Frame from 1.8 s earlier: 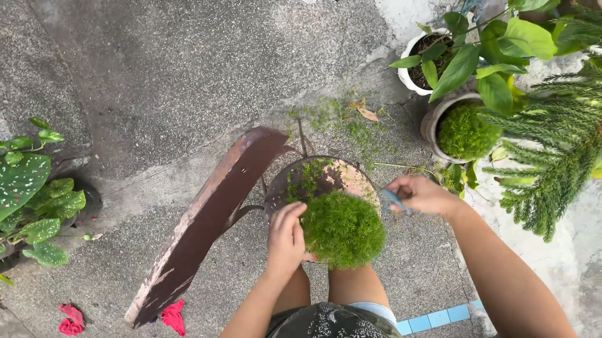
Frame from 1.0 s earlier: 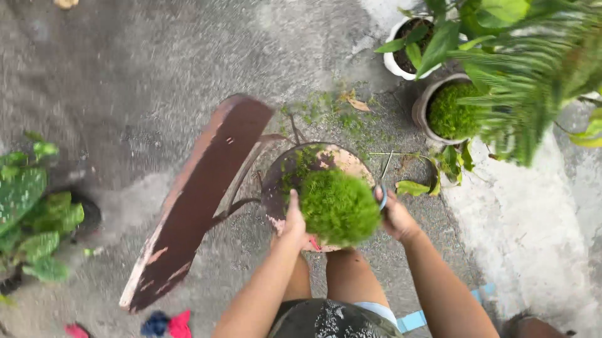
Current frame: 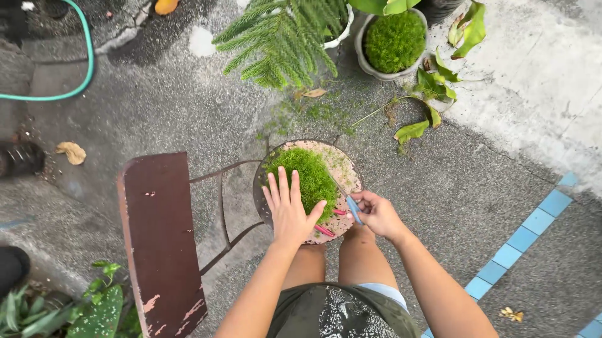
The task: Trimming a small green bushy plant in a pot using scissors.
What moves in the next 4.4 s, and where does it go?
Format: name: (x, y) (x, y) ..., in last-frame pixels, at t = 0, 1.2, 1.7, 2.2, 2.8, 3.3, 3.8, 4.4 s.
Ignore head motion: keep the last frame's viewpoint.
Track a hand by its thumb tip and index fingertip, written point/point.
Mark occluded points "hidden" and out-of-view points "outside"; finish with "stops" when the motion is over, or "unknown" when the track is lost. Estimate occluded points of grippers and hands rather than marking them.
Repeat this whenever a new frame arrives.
blue-handled scissors: (350, 202) (347, 192) (348, 189) (351, 188) (352, 189) (352, 185) (354, 183) (353, 178)
left hand: (323, 204)/(292, 172) (322, 196)/(284, 171) (318, 194)/(278, 173) (320, 195)/(280, 174) stops
right hand: (348, 217)/(350, 200) (352, 205)/(346, 191) (354, 207)/(348, 192) (356, 205)/(352, 190) (357, 209)/(354, 189) (359, 204)/(354, 185) (357, 199)/(352, 181) (356, 192)/(350, 177)

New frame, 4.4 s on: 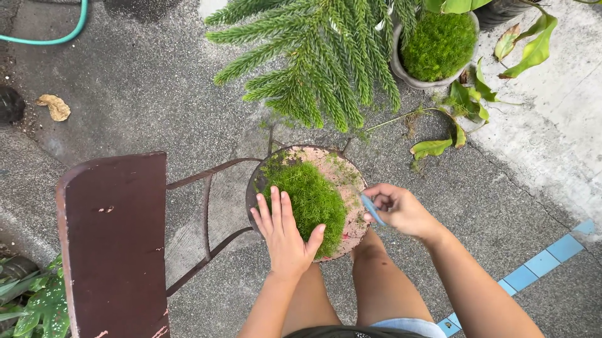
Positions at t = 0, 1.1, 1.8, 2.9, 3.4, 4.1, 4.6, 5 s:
small bushy green plant in a gray pot: (304, 207) (298, 210) (308, 220) stops
blue-handled scissors: (365, 201) (350, 183) (356, 249) (358, 237) (369, 239) (357, 235) (355, 228) (356, 214)
left hand: (323, 225)/(282, 193) (241, 209)/(263, 204) (307, 230)/(281, 196) (318, 230)/(293, 197) stops
right hand: (365, 218)/(361, 197) (345, 198)/(343, 186) (352, 275)/(355, 246) (351, 264)/(357, 238) (362, 257)/(365, 231) (352, 258)/(355, 234) (351, 250)/(353, 229) (354, 236)/(356, 215)

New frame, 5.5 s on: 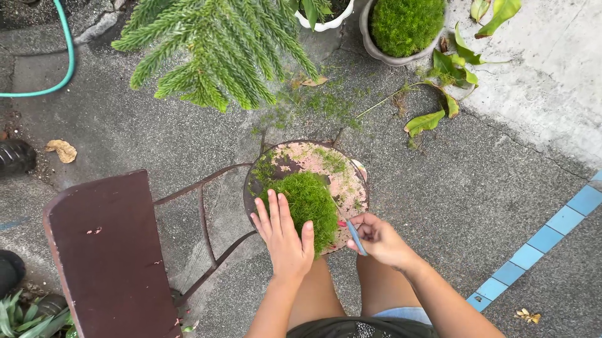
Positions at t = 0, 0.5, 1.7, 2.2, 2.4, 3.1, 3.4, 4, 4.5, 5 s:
blue-handled scissors: (350, 228) (350, 214) (337, 183) (346, 220) (352, 241) (355, 239) (350, 236) (348, 231) (350, 234) (352, 238)
left hand: (309, 222)/(279, 194) (309, 223)/(280, 195) (235, 202)/(259, 200) (236, 183)/(257, 177) (261, 217)/(247, 190) (296, 227)/(274, 199) (299, 227)/(275, 198) unknown
right hand: (348, 243)/(348, 226) (352, 234)/(349, 216) (333, 197)/(332, 187) (340, 234)/(341, 215) (344, 266)/(354, 234) (347, 262)/(354, 237) (346, 257)/(353, 234) (344, 251)/(347, 232) stops

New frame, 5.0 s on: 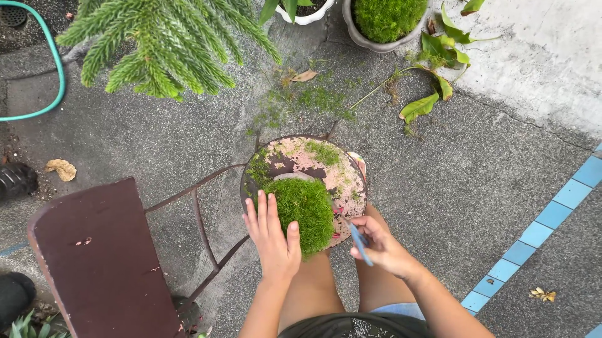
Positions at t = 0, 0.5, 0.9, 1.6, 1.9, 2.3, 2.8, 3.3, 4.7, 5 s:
blue-handled scissors: (354, 232) (354, 226) (350, 218) (358, 217) (351, 217) (351, 207) (355, 200) (366, 209) (353, 221) (361, 222)
right hand: (349, 250)/(348, 225) (352, 242)/(351, 221) (350, 239)/(350, 220) (355, 244)/(356, 216) (353, 240)/(353, 220) (356, 235)/(353, 211) (359, 225)/(355, 201) (364, 227)/(361, 205) (354, 240)/(351, 221) (358, 238)/(357, 220)

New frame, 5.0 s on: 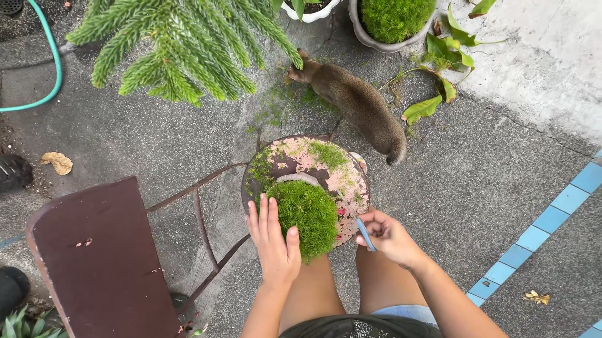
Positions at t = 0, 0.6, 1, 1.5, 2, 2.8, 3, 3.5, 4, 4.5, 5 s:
small bushy green plant in a gray pot: (298, 219) (299, 217) (299, 216) (302, 219) (297, 222) (291, 232) (292, 228) (290, 224) (311, 198) (311, 198) (326, 216)
blue-handled scissors: (359, 225) (356, 236) (348, 234) (356, 233) (339, 177) (355, 238) (355, 233) (354, 209) (373, 172) (361, 152) (348, 163)
left hand: (293, 226)/(272, 199) (293, 226)/(270, 200) (302, 228)/(278, 198) (288, 234)/(266, 203) (248, 218)/(272, 218) (236, 220)/(245, 200) (250, 228)/(251, 204) (258, 235)/(252, 210) (256, 227)/(264, 212) (280, 221)/(296, 208) (259, 216)/(282, 201)
right hand: (357, 241)/(356, 223) (351, 255)/(351, 234) (343, 254)/(346, 237) (353, 246)/(355, 227) (338, 190)/(336, 181) (356, 264)/(353, 234) (357, 253)/(354, 232) (357, 226)/(353, 206) (376, 200)/(375, 174) (356, 168)/(360, 157) (348, 179)/(348, 168)

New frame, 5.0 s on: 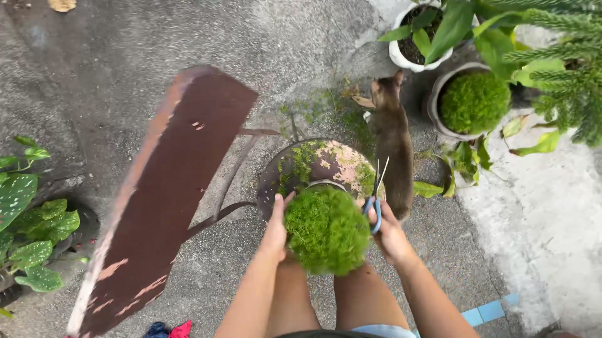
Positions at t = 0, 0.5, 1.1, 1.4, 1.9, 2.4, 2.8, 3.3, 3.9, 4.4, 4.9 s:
small bushy green plant in a gray pot: (325, 228) (314, 230) (316, 231) (316, 238) (325, 232) stops
blue-handled scissors: (374, 197) (363, 256) (370, 194) (370, 221) (361, 246) (365, 236) (362, 225) (364, 228) (365, 221) (367, 208) (384, 214)
left hand: (277, 194)/(295, 192) (268, 180)/(284, 176) (269, 201)/(289, 199) (289, 186)/(304, 192) (339, 237)/(335, 216) (333, 240)/(330, 221) (333, 239)/(325, 214) (327, 233)/(316, 210) (327, 233)/(315, 214) (328, 235)/(317, 218) (327, 236)/(317, 219)
right hand: (370, 210)/(366, 200) (357, 275)/(357, 252) (361, 212)/(364, 198) (361, 238)/(362, 225) (359, 265)/(357, 243) (362, 258)/(361, 235) (369, 246)/(362, 226) (372, 252)/(365, 229) (373, 241)/(368, 225) (374, 224)/(368, 213) (390, 227)/(380, 216)

